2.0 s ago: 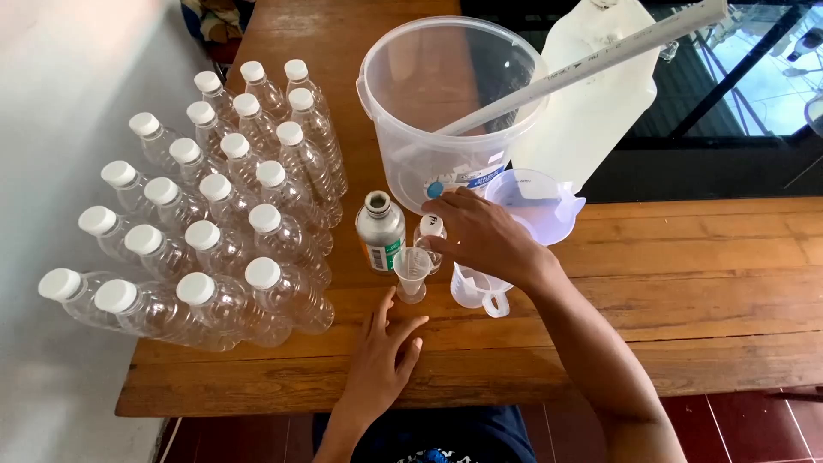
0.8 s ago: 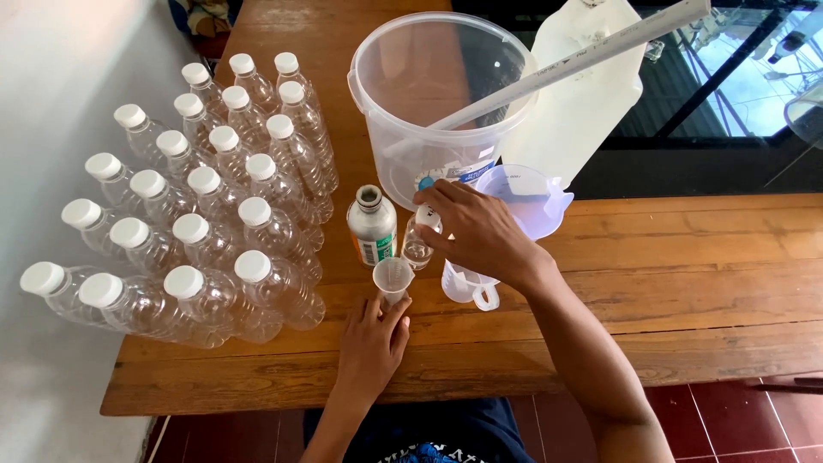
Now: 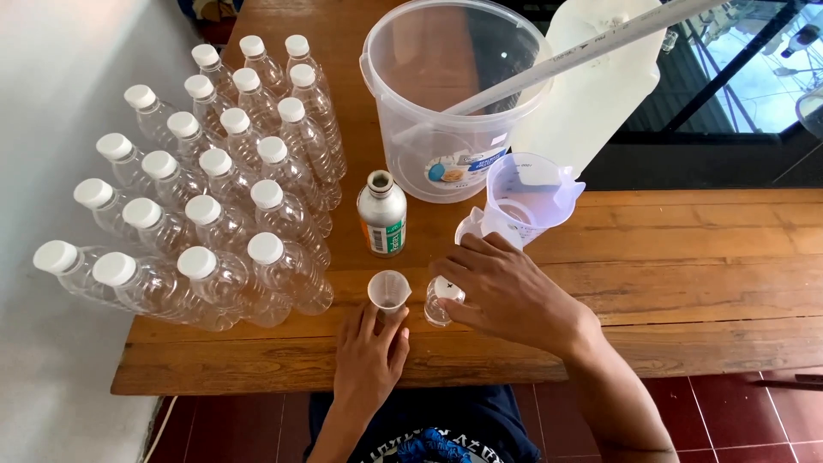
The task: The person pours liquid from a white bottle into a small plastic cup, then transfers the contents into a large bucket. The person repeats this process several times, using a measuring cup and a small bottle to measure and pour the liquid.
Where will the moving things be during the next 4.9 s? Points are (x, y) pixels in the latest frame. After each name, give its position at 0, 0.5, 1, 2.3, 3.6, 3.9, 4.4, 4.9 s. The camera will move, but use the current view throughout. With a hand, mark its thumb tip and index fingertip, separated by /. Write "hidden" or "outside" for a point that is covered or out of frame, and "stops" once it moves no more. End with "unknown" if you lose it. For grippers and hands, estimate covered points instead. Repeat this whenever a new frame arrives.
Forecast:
small clear plastic measuring cup: (388, 293) (402, 286) (402, 289) (402, 289) (364, 344) (369, 310) (399, 307) (398, 310)
small clear bottle with marked white cap: (442, 301) (448, 299) (449, 299) (436, 268) hidden (437, 236) stops
white metal bottle with green and orange label: (382, 215) (382, 215) (382, 215) (382, 215) (400, 265) (439, 326) (445, 314) (452, 306)
small white bottle stopper: (379, 181) (379, 181) (379, 181) (379, 181) (404, 230) (439, 298) (459, 293) (461, 289)
left hand: (405, 332)/(405, 309) (409, 335)/(416, 304) (403, 337)/(407, 319) (418, 320)/(372, 282) (394, 327)/(375, 318) (404, 315)/(399, 312) (418, 319)/(414, 302) (418, 320)/(408, 300)
right hand: (437, 298)/(440, 276) (448, 299)/(446, 277) (441, 310)/(452, 278) (436, 266)/(447, 249) (389, 246)/(407, 225) (427, 308)/(441, 289) (447, 303)/(451, 276) (434, 304)/(470, 273)

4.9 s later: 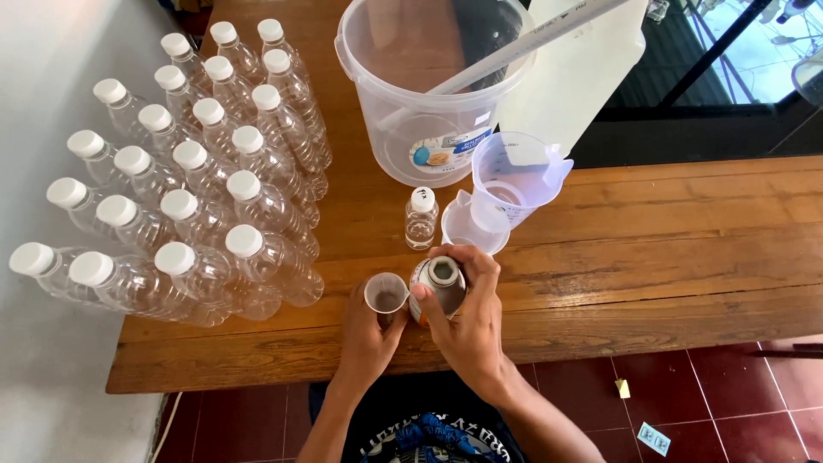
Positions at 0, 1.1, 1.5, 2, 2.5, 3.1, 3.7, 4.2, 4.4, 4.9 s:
right hand: (417, 287)/(453, 255) (439, 275)/(453, 266) (445, 284)/(446, 260) (423, 285)/(467, 272) (434, 280)/(453, 274) (441, 285)/(449, 265) (457, 287)/(440, 258) (433, 281)/(453, 263) (441, 287)/(447, 258) (425, 280)/(459, 274)

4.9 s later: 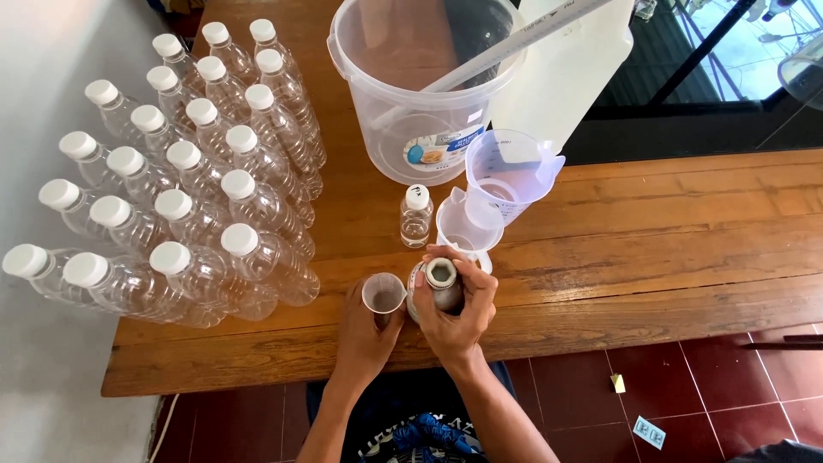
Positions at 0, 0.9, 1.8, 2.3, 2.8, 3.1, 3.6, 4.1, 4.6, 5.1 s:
small white bottle stopper: (441, 273) (439, 269) (439, 270) (440, 269) (439, 268) (440, 269) (441, 268) (442, 267) (460, 274) (526, 278)
right hand: (421, 274)/(454, 268) (410, 277)/(456, 270) (409, 284)/(457, 269) (433, 282)/(441, 254) (444, 285)/(438, 250) (414, 284)/(458, 269) (435, 283)/(443, 254) (427, 277)/(447, 256) (452, 287)/(463, 260) (509, 280)/(542, 281)

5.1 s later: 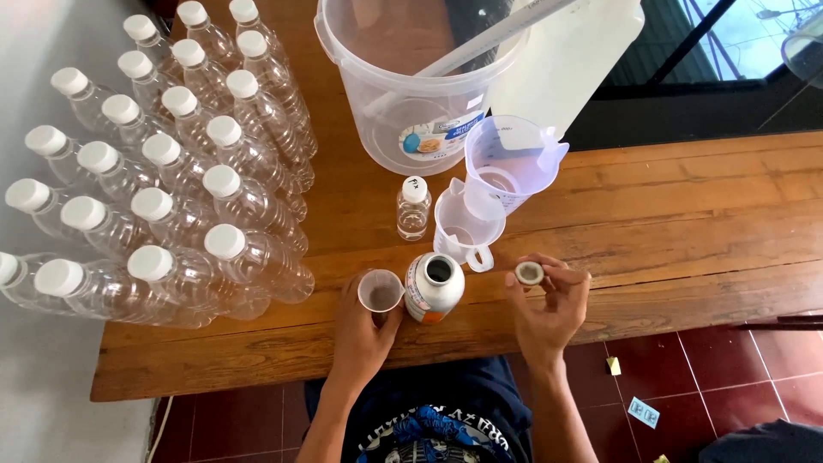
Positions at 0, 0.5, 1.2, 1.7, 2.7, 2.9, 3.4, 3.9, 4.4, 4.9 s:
small clear plastic measuring cup: (379, 293) (377, 294) (378, 295) (379, 295) (388, 298) (397, 302) (403, 294) stops
white metal bottle with green and orange label: (433, 287) (433, 287) (433, 287) (433, 287) (449, 292) (465, 296) (488, 308) (484, 304) stops
small white bottle stopper: (529, 273) (502, 264) stops
left hand: (402, 300)/(390, 279) (398, 301)/(391, 277) (402, 299)/(389, 274) (402, 300)/(388, 275) (406, 306)/(396, 290) (413, 312)/(398, 289) (411, 316)/(387, 287) (393, 307)/(404, 290) (389, 312)/(404, 288) (403, 312)/(408, 297)
right hand: (511, 274)/(545, 276) (492, 273)/(508, 256) (495, 272)/(492, 256) (510, 270)/(511, 266) (420, 326)/(463, 272) (445, 328)/(493, 272) (467, 339)/(518, 286) (474, 332)/(510, 288) (476, 325)/(496, 284) (486, 328)/(499, 284)

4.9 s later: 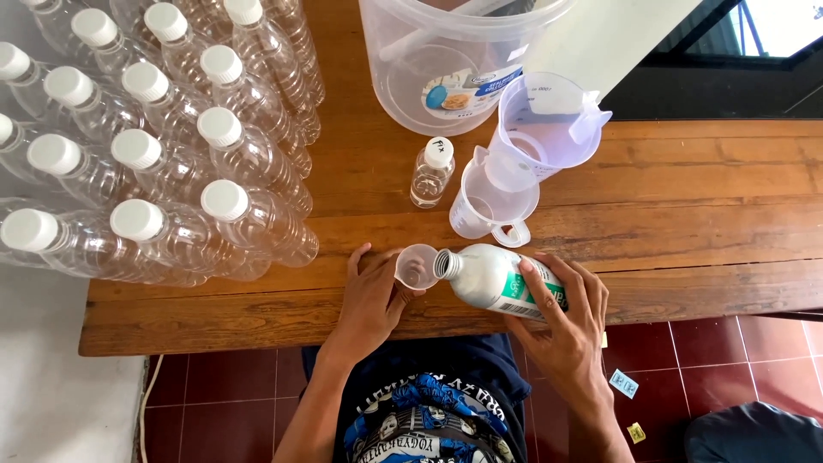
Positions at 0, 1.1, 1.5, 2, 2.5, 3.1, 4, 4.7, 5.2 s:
right hand: (502, 307)/(524, 264) (523, 306)/(529, 267) (526, 300)/(527, 265) (529, 300)/(525, 266) (532, 298)/(525, 266) (537, 296)/(525, 266) (541, 294)/(524, 265) stops

